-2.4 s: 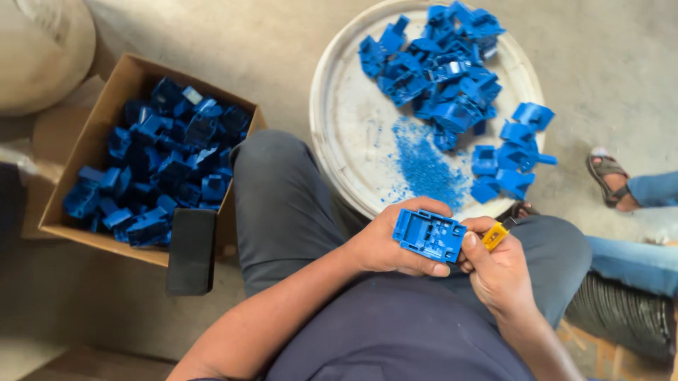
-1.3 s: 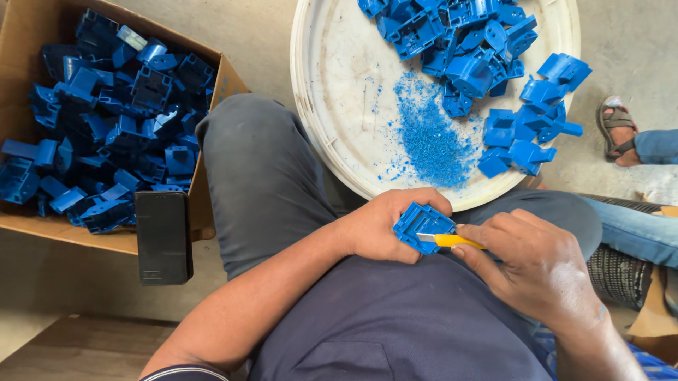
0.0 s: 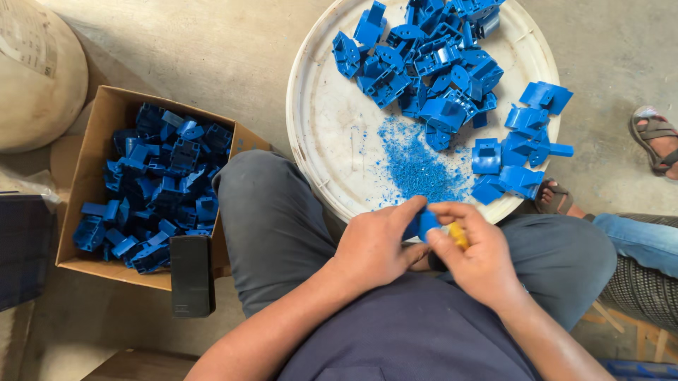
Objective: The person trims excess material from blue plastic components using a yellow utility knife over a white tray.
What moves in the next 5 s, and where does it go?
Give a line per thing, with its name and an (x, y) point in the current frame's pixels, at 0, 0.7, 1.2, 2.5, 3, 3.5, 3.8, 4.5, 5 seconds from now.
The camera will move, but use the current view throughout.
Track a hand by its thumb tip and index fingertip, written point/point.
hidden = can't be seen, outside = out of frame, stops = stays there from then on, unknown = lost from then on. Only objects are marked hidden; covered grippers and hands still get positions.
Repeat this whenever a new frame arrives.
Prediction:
yellow utility knife: (458, 235) (453, 222) (454, 218) (440, 252) (445, 247) (468, 225) (469, 215) (458, 103) (475, 187)
blue plastic component: (424, 223) (412, 229) (412, 232) (412, 224) (414, 224) (416, 211) (180, 176) hidden hidden
blue plastic component: (443, 114) (443, 114) (443, 114) (443, 114) (443, 114) (443, 114) (443, 114) (441, 116) (420, 185)
left hand: (423, 249)/(420, 201) (416, 264)/(410, 234) (386, 216)/(393, 211) (405, 248)/(391, 226) (383, 216)/(387, 225) (388, 218)/(389, 216) (171, 200)/(179, 218) (397, 212)/(390, 204) (402, 211)/(395, 166)
right hand: (433, 238)/(438, 211) (431, 220)/(425, 209) (427, 218)/(422, 209) (422, 233)/(430, 217) (425, 229)/(435, 215) (442, 225)/(452, 206) (441, 224)/(442, 208) (438, 113)/(462, 87) (455, 192)/(443, 176)

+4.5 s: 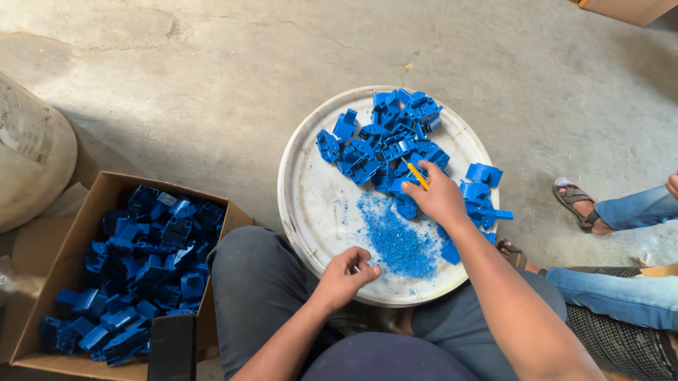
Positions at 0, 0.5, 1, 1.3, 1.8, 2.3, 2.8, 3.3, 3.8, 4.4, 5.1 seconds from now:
yellow utility knife: (418, 177) (442, 243) (412, 253) (416, 236) (382, 245) (385, 250) (382, 254) stops
blue plastic component: (407, 187) (399, 241) (395, 259) (383, 253) (359, 248) (364, 253) (366, 256) stops
left hand: (380, 270)/(372, 263) (387, 266)/(376, 228) (405, 280)/(396, 251) (387, 258)/(386, 243) (362, 227)/(371, 229) (367, 232)/(370, 228) (369, 235)/(371, 232) stops
right hand: (404, 185)/(419, 165) (427, 247)/(415, 235) (404, 261)/(395, 249) (412, 244)/(403, 230) (387, 252)/(377, 239) (358, 281)/(378, 248) (356, 283)/(380, 254) stops

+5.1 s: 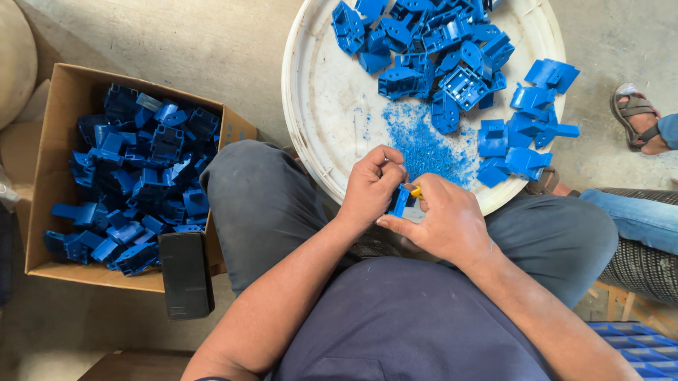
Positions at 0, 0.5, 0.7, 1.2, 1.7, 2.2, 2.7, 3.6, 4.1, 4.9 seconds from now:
yellow utility knife: (416, 193) (414, 197) (413, 199) (410, 207) (413, 198) (408, 210) (410, 205) (408, 210) (432, 192) (432, 184)
blue plastic component: (399, 201) (399, 202) (398, 201) (398, 198) (399, 200) (397, 195) (398, 194) (397, 194) (402, 189) (406, 188)
right hand: (381, 225)/(415, 196) (380, 223)/(413, 197) (381, 222)/(413, 200) (380, 219)/(414, 210) (379, 221)/(415, 201) (380, 218)/(415, 212) (379, 216)/(417, 210) (380, 216)/(413, 214) (406, 193)/(425, 197) (392, 212)/(430, 187)

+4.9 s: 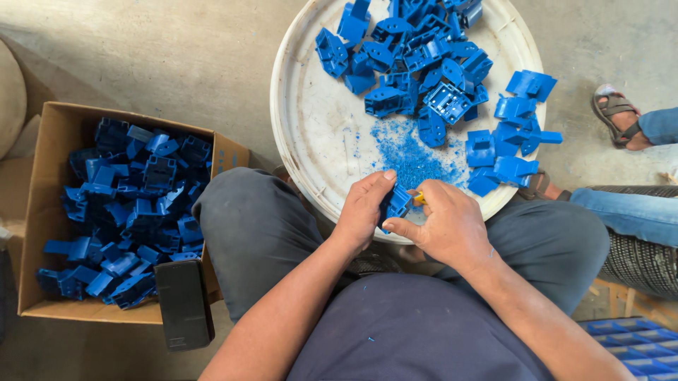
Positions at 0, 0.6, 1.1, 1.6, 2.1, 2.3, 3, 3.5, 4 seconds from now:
yellow utility knife: (420, 198) (419, 199) (416, 198) (410, 206) (408, 208) (413, 213) (415, 204) (414, 206) hidden
blue plastic component: (395, 203) (392, 202) (392, 200) (393, 202) (391, 203) (392, 202) (393, 194) (393, 190) (380, 199)
left hand: (389, 172)/(394, 191) (386, 170)/(390, 192) (388, 169)/(389, 192) (388, 169)/(389, 193) (389, 171)/(388, 194) (389, 171)/(389, 191) (389, 191)/(385, 194) (391, 188)/(387, 191) (374, 160)/(379, 180)
right hand: (382, 229)/(418, 201) (381, 233)/(416, 201) (380, 234)/(417, 203) (377, 230)/(414, 209) (377, 230)/(411, 211) (386, 222)/(415, 221) (386, 213)/(417, 214) (391, 207)/(415, 213) (411, 206)/(401, 200)

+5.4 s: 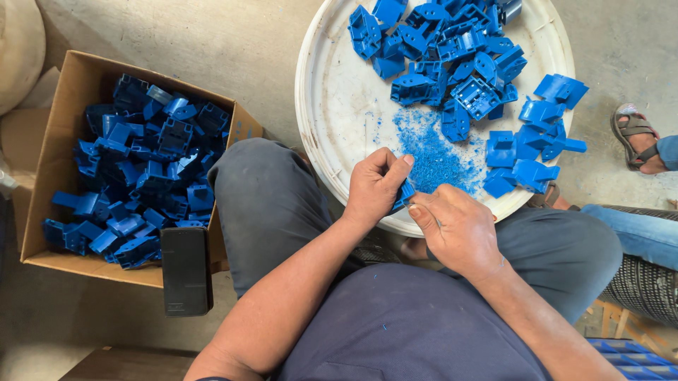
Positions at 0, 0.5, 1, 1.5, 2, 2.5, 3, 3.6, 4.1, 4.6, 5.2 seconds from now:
yellow utility knife: hidden (413, 203) (438, 189) (435, 196) (429, 199) (427, 198) (426, 199) (419, 206) stops
left hand: (408, 158)/(393, 181) (407, 159)/(392, 181) (417, 165)/(407, 174) (416, 165)/(406, 182) (419, 167)/(410, 181) (419, 165)/(409, 181) (419, 165)/(409, 180) (414, 162)/(402, 181) (413, 159)/(400, 179) stops
right hand: (410, 209)/(413, 201) (409, 205)/(414, 195) (438, 190)/(431, 182) (399, 219)/(427, 193) (393, 226)/(426, 200) (391, 228)/(424, 200) (391, 227)/(422, 199) (388, 225)/(418, 205) (388, 224)/(420, 213) (388, 223)/(420, 210) (388, 220)/(422, 217)

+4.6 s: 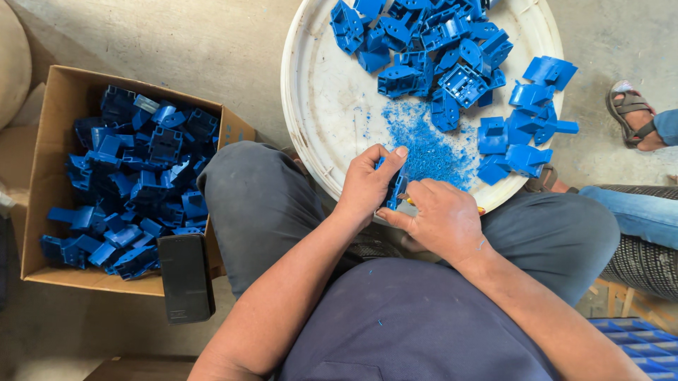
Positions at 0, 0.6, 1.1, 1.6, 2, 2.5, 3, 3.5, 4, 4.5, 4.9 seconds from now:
yellow utility knife: (411, 201) (411, 203) (416, 193) (414, 198) (421, 176) (410, 178) (406, 188) (425, 199) (415, 194) (412, 201) (417, 207)
left hand: (403, 151)/(392, 172) (396, 147)/(391, 168) (373, 144)/(382, 160) (373, 143)/(380, 162) (392, 150)/(394, 171) (402, 155)/(397, 176) (399, 152)/(394, 173) (387, 144)/(386, 166) stops
right hand: (382, 217)/(414, 203) (382, 215)/(416, 210) (391, 197)/(410, 197) (391, 194)/(408, 206) (427, 174)/(433, 177) (415, 180)/(425, 182) (410, 189)/(421, 191) (401, 211)/(416, 189) (390, 211)/(409, 192) (384, 216)/(410, 204) (388, 215)/(411, 209)

